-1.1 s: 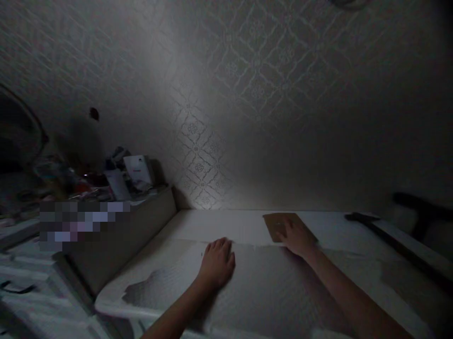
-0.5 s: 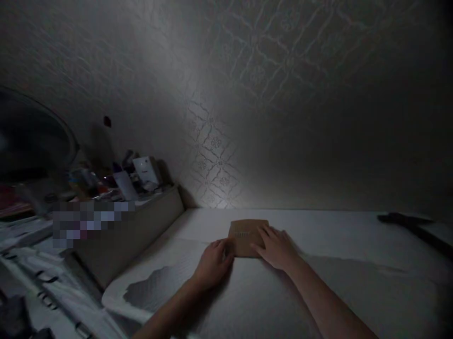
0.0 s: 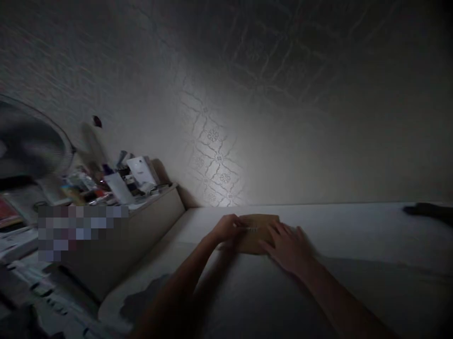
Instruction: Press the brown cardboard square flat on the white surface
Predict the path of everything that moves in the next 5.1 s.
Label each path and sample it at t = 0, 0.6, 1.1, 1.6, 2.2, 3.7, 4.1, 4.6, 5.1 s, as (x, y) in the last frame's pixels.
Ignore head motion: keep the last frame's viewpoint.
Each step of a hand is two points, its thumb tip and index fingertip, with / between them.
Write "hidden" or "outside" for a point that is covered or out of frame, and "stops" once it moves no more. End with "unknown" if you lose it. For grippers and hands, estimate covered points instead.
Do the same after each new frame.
small metal screw: hidden hidden hidden (244, 229) (212, 216) stops
small metal screw: hidden hidden hidden hidden (250, 229) (250, 229) (249, 229) (219, 215) (209, 217)
left hand: (244, 229)/(245, 227) (246, 231)/(247, 231) (249, 232)/(249, 231) (244, 228)/(247, 228) (213, 219)/(216, 216) (233, 221)/(235, 216) (248, 230)/(253, 230) (219, 219)/(221, 216) (209, 220)/(211, 216)
right hand: (261, 240)/(266, 226) (268, 243)/(270, 230) stops

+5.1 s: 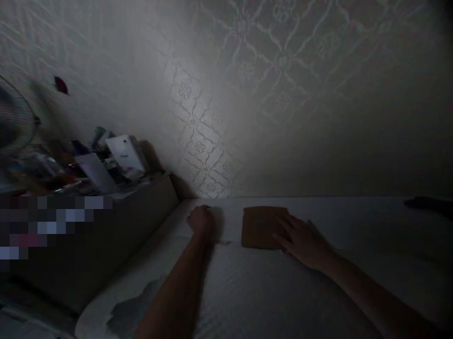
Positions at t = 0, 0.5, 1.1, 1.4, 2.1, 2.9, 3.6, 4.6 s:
small metal screw: (256, 222) (256, 222) (222, 208) (212, 210) stops
small metal screw: (259, 222) (259, 222) (259, 222) (259, 222) (259, 221) (260, 221) (214, 206) hidden
left hand: (207, 212)/(208, 208) (255, 223)/(261, 222) (222, 211)/(224, 209) (210, 214)/(211, 212) (256, 223)/(262, 223) (259, 221)/(258, 223) (213, 209)/(216, 208) (222, 208)/(224, 204)

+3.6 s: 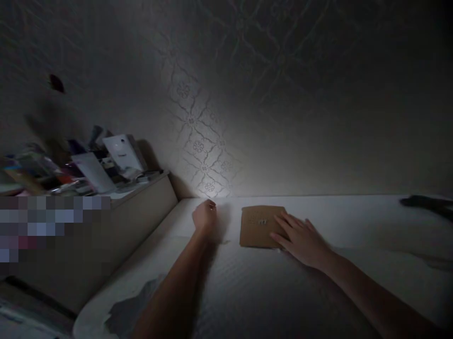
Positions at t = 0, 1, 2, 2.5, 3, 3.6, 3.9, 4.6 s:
small metal screw: (260, 222) (260, 222) (220, 206) (206, 210) stops
small metal screw: (263, 222) (263, 222) (263, 222) (263, 222) (260, 221) (250, 214) (213, 205) hidden
left hand: (212, 209)/(215, 207) (221, 207)/(222, 204) (221, 208)/(223, 206) (206, 213)/(206, 213) (263, 224)/(266, 224) (252, 216)/(251, 217) (213, 206)/(215, 205) (225, 207)/(227, 205)

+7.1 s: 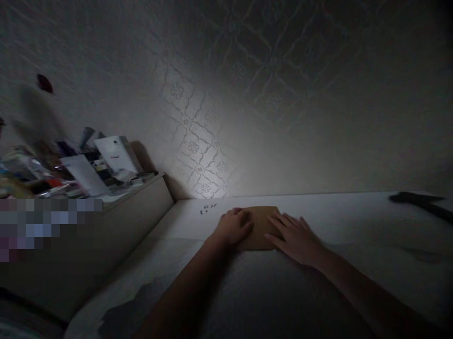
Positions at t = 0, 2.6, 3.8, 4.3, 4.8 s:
brown cardboard square: (258, 229) (140, 259) (130, 265) stops
black hammer: (427, 204) (313, 243) (190, 229) hidden hidden
left hand: (251, 223)/(250, 214) (178, 253)/(182, 237) (206, 225)/(202, 234) unknown
right hand: (266, 235)/(267, 218) (330, 263)/(321, 236) unknown

